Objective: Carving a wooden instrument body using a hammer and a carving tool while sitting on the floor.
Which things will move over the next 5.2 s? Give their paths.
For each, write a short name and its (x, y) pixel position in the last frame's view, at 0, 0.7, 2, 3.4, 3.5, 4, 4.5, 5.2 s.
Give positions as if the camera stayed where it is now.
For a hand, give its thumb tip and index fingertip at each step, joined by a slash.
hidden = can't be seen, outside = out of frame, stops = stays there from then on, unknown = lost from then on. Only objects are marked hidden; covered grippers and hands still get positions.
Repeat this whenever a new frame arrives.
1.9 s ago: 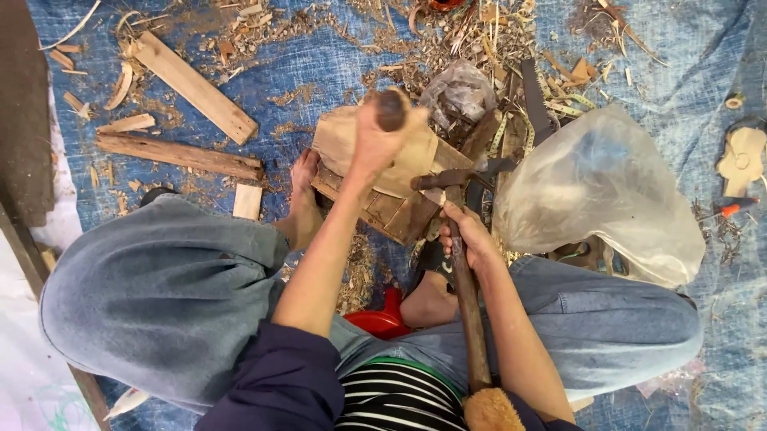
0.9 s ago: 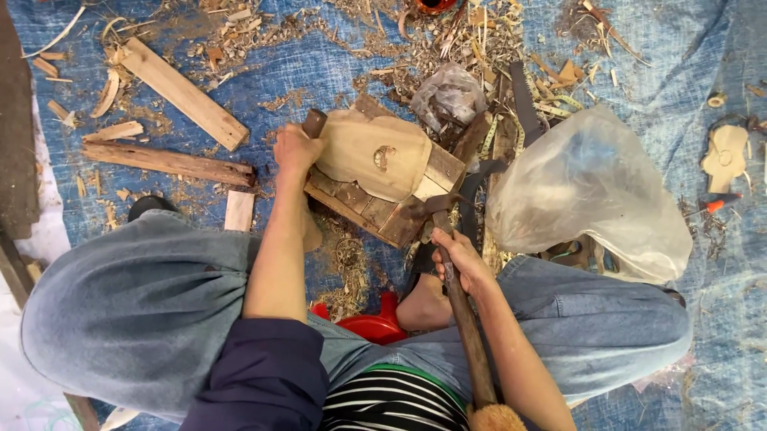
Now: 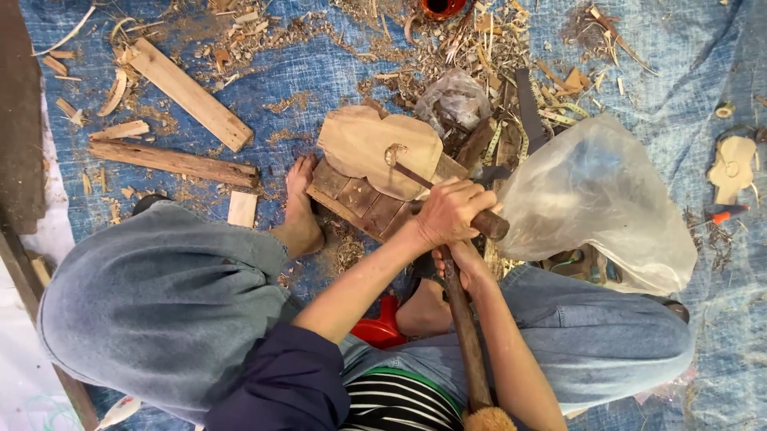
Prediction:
claw hammer with wooden handle: (457, 293) (458, 297) (590, 259) (479, 289) (478, 289) (511, 288) (529, 275) (714, 363)
wooden-handled carving chisel: (453, 205) (450, 187) (437, 159) (459, 179) (464, 186) (457, 185) (441, 177) (445, 179)
left hand: (498, 206)/(487, 206) (497, 180)/(478, 189) (474, 150)/(465, 151) (493, 184)/(490, 175) (497, 186)/(492, 184) (493, 180)/(486, 181) (482, 164)/(473, 163) (472, 177)/(467, 170)
right hand: (443, 233)/(436, 233) (439, 228)/(433, 239) (608, 247)/(594, 232) (476, 214)/(477, 226) (472, 218)/(473, 231) (528, 223)/(513, 235) (527, 237)/(520, 231) outside

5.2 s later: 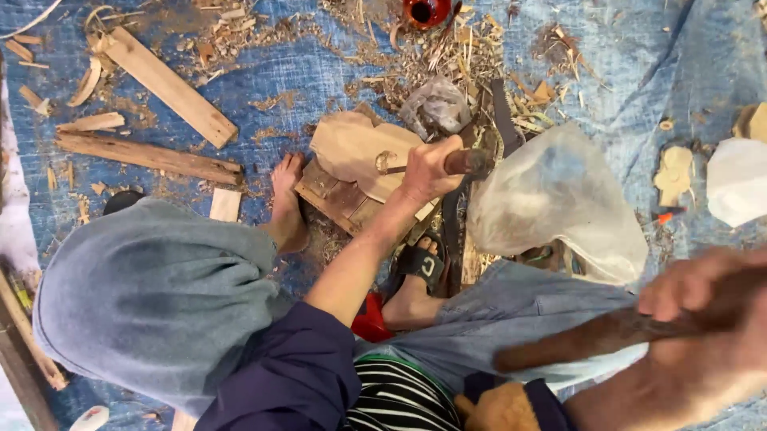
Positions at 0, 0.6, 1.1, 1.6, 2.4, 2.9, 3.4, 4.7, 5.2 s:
claw hammer with wooden handle: (683, 311) (529, 257) (520, 249) (484, 271) (479, 273) (474, 273) (470, 274) stops
wooden-handled carving chisel: (436, 165) (438, 161) (437, 159) (441, 185) (365, 119) (341, 121) (354, 128) (289, 132) (310, 117)
carved wooden instrument body: (367, 156) (367, 156) (367, 156) (367, 156) (367, 156) (367, 156) (367, 156) (357, 143) (374, 139)
left hand: (462, 163)/(458, 156) (467, 159)/(459, 157) (473, 160)/(465, 160) (474, 186)/(473, 181) (403, 115)/(400, 114) (356, 92)/(350, 101) (374, 102)/(367, 112) (304, 117)/(296, 124) (333, 105)/(324, 92)
right hand: (740, 270)/(737, 248) (611, 234)/(603, 249) (561, 238)/(556, 240) (486, 213)/(485, 228) (476, 221)/(473, 233) (468, 221)/(467, 231) (461, 222)/(463, 231) (459, 221)/(461, 234) (458, 222)/(459, 224)

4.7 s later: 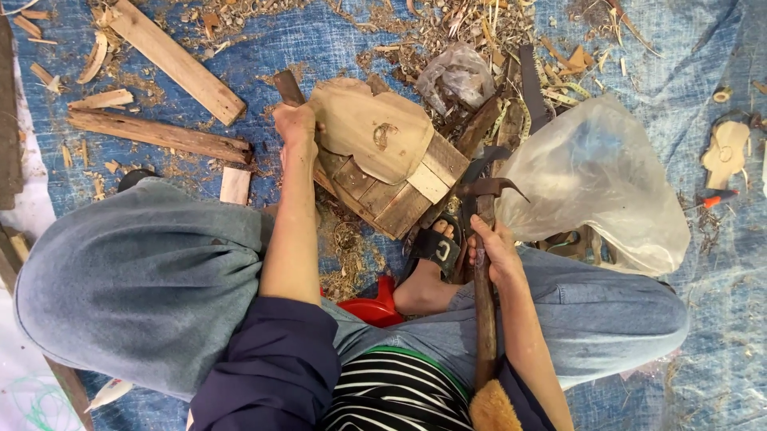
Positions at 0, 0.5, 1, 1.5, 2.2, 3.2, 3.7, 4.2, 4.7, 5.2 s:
claw hammer with wooden handle: (483, 271) (481, 268) (481, 266) (480, 270) (481, 272) (480, 274) (482, 273) (604, 281) (596, 263) (612, 268)
wooden-handled carving chisel: (300, 117) (317, 104) (328, 100) (292, 139) (448, 163) (455, 172) (457, 160) (452, 152) (442, 152) (438, 153)
carved wooden instrument body: (370, 128) (386, 127) (392, 125) (364, 129) (365, 139) stops
left hand: (315, 102)/(306, 109) (341, 91)/(331, 76) (352, 87)/(343, 73) (298, 121)/(293, 121) (492, 156)/(484, 157) (497, 164)/(485, 178) (498, 146)/(486, 158) (483, 136)/(472, 143) (472, 146)/(468, 140) (473, 139)/(466, 140)
right hand: (474, 214)/(476, 227) (472, 215)/(474, 217) (472, 214)/(475, 220) (471, 214)/(474, 225) (473, 216)/(475, 227) (472, 216)/(475, 226) (474, 218)/(476, 229) (634, 240)/(620, 244) (612, 223)/(595, 232) (625, 230)/(617, 238)

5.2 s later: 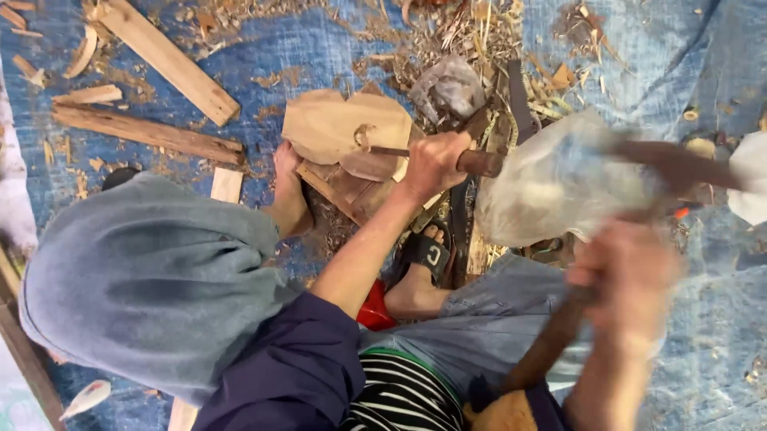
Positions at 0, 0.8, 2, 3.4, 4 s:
claw hammer with wooden handle: (605, 263) (619, 279) (544, 247) (538, 255) (530, 274)
wooden-handled carving chisel: (439, 157) (447, 143) (438, 156) (438, 158) (473, 170)
left hand: (472, 145)/(466, 145) (483, 132)/(474, 130) (478, 145)/(467, 144) (480, 136)/(473, 140) (503, 162)/(508, 163)
right hand: (617, 228)/(609, 236) (634, 252)/(618, 247) (519, 195)/(531, 208) (513, 205)/(524, 212) (539, 225)/(531, 237)

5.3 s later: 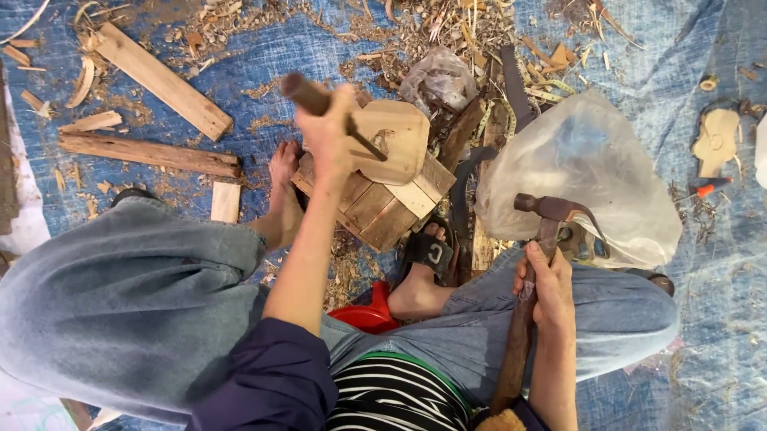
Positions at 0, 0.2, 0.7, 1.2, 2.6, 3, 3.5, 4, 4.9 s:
claw hammer with wooden handle: (531, 287) (525, 284) (522, 286) (520, 286) (493, 288) (659, 242) (744, 290) (707, 265) (452, 271)
wooden-handled carving chisel: (333, 116) (315, 126) (343, 130) (349, 132) (410, 151) (409, 153) (417, 154) (413, 163) (417, 169)
left hand: (351, 86)/(330, 88) (312, 87)/(306, 101) (355, 96)/(352, 111) (366, 100)/(365, 118) (442, 129)/(431, 145) (444, 133)/(429, 149) (445, 142)/(435, 147) (448, 137)/(433, 155) (447, 156)/(437, 164)
right hand: (532, 242)/(528, 252) (527, 239)/(523, 250) (519, 241)/(516, 251) (518, 242)/(515, 252) (488, 240)/(484, 255) (622, 242)/(612, 223) (699, 250)/(652, 254) (647, 244)/(651, 217) (431, 191)/(432, 202)

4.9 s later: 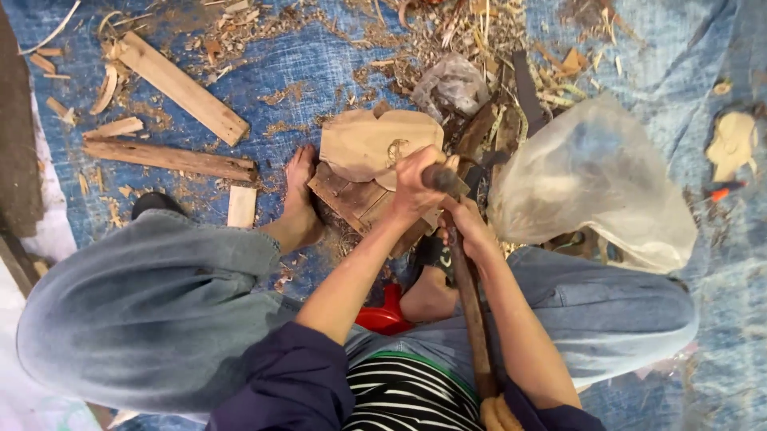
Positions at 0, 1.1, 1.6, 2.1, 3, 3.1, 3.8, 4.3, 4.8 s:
claw hammer with wooden handle: (463, 275) (465, 257) (466, 258) (464, 257) (461, 259) stops
wooden-handled carving chisel: (425, 175) (400, 221) (335, 182) (353, 171) (359, 178) (356, 174) (369, 145) (384, 167) (387, 170)
left hand: (456, 161)/(446, 170) (420, 250)/(413, 229) (315, 166)/(327, 175) (372, 164)/(354, 151) (387, 176)/(362, 154) (381, 167)/(351, 146) (403, 150)/(375, 129) (416, 169)/(400, 155) (420, 169)/(402, 158)

